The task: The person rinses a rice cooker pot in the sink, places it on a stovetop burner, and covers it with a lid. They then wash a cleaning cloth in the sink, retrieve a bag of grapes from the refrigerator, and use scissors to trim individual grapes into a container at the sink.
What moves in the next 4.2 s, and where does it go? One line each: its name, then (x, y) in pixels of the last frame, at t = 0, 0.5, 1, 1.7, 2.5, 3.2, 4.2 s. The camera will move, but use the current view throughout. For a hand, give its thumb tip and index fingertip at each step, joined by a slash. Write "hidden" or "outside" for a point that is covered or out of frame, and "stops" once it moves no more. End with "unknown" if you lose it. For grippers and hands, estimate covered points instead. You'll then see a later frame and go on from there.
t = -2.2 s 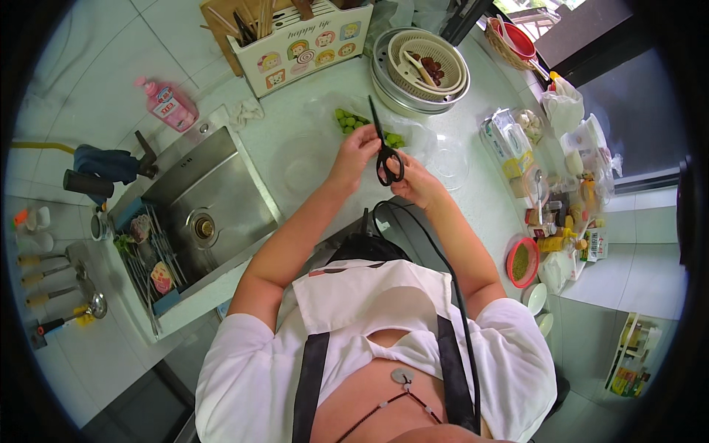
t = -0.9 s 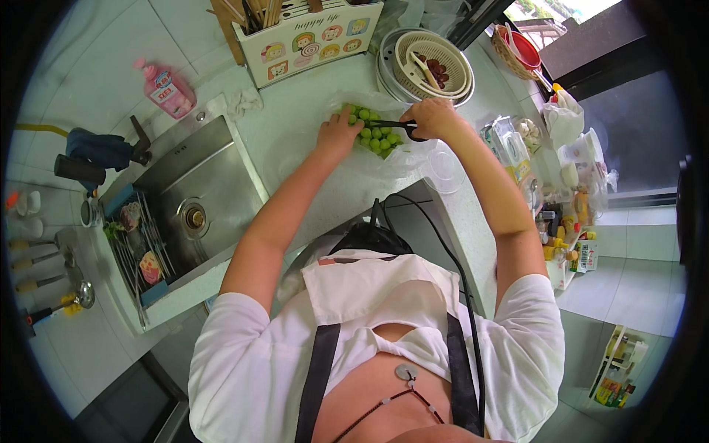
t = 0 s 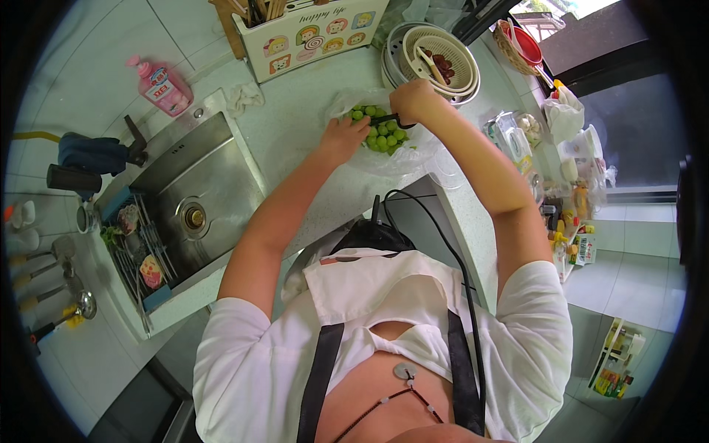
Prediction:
black scissors: (383, 119) (385, 118) (381, 118) (379, 122) (369, 114) (380, 127) (370, 124)
right hand: (411, 116)/(408, 112) (410, 119)/(407, 109) (407, 114)/(403, 108) (398, 112)/(398, 111) (388, 118)/(388, 116) (399, 135)/(397, 132) (393, 133)/(388, 127)

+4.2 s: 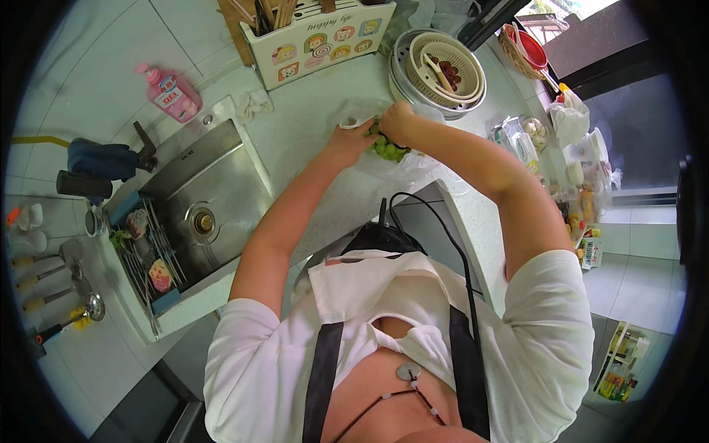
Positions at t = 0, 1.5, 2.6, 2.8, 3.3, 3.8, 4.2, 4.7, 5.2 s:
black scissors: (378, 131) hidden (417, 154) (418, 149) (414, 149) (414, 147) (416, 136) (413, 139) (415, 131)
bunch of green grapes: (385, 144) (384, 121) (393, 137) (393, 137) (393, 137) (391, 139) (394, 128) (401, 130) (408, 124)
clear plastic bag: (394, 155) (394, 155) (391, 149) (397, 148) (392, 148) (390, 146) (394, 142) (393, 138) (392, 129)
left hand: (356, 144)/(378, 134) (399, 144)/(387, 118) (360, 117)/(361, 107) (356, 132)/(362, 109) (367, 109)/(368, 112) (368, 126)/(357, 125) (372, 114)/(362, 114) (388, 109)/(378, 110) (389, 98)/(379, 99)
right hand: (401, 139)/(396, 133) (399, 149)/(393, 139) (437, 157)/(437, 156) (439, 158)/(436, 154) (436, 151)/(434, 148) (436, 146)/(434, 143) (438, 138)/(437, 134) (434, 144)/(430, 139) (438, 131)/(433, 124)

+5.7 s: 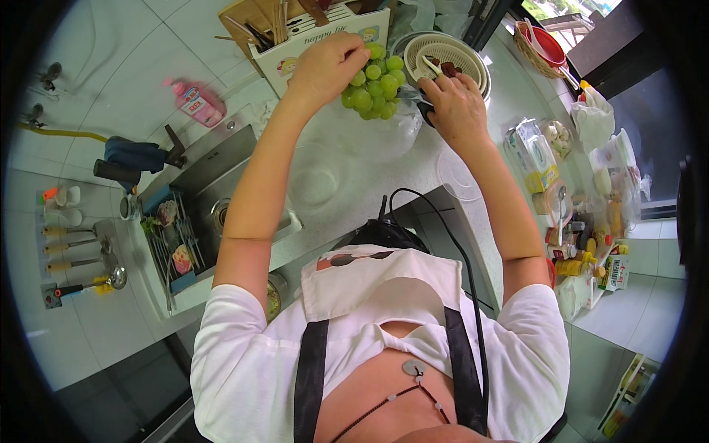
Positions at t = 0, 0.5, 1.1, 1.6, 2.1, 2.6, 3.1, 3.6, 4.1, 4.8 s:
black scissors: (419, 103) (343, 132) (328, 159) (324, 161) (353, 159) (356, 183) (349, 185) (340, 185) (339, 191) (336, 193)
bunch of green grapes: (373, 84) (294, 136) (291, 172) stops
clear plastic bag: (382, 117) (362, 105) (367, 111) stops
left hand: (367, 53)/(354, 56) (279, 96)/(273, 108) (274, 150)/(278, 154) (270, 161)/(278, 166) (261, 168)/(267, 174) (251, 173)/(256, 171) (247, 169)/(254, 158) (250, 169)/(258, 156) (258, 164)/(264, 170) (251, 170)/(262, 157)
right hand: (434, 109)/(430, 89) (378, 139)/(357, 121) (348, 147)/(338, 144) (343, 151)/(333, 146) (363, 174)/(365, 171) (365, 184)/(356, 197) (355, 203)/(358, 196) (340, 198)/(350, 199) (337, 198)/(346, 203) (330, 198)/(337, 199)

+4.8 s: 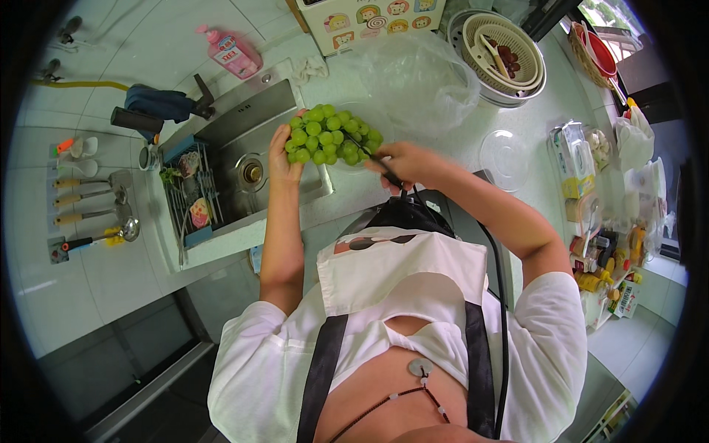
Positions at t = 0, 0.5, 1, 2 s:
right hand: (370, 165)/(376, 167) (384, 173)/(389, 175) (391, 180)/(394, 172) (383, 164)/(391, 175)

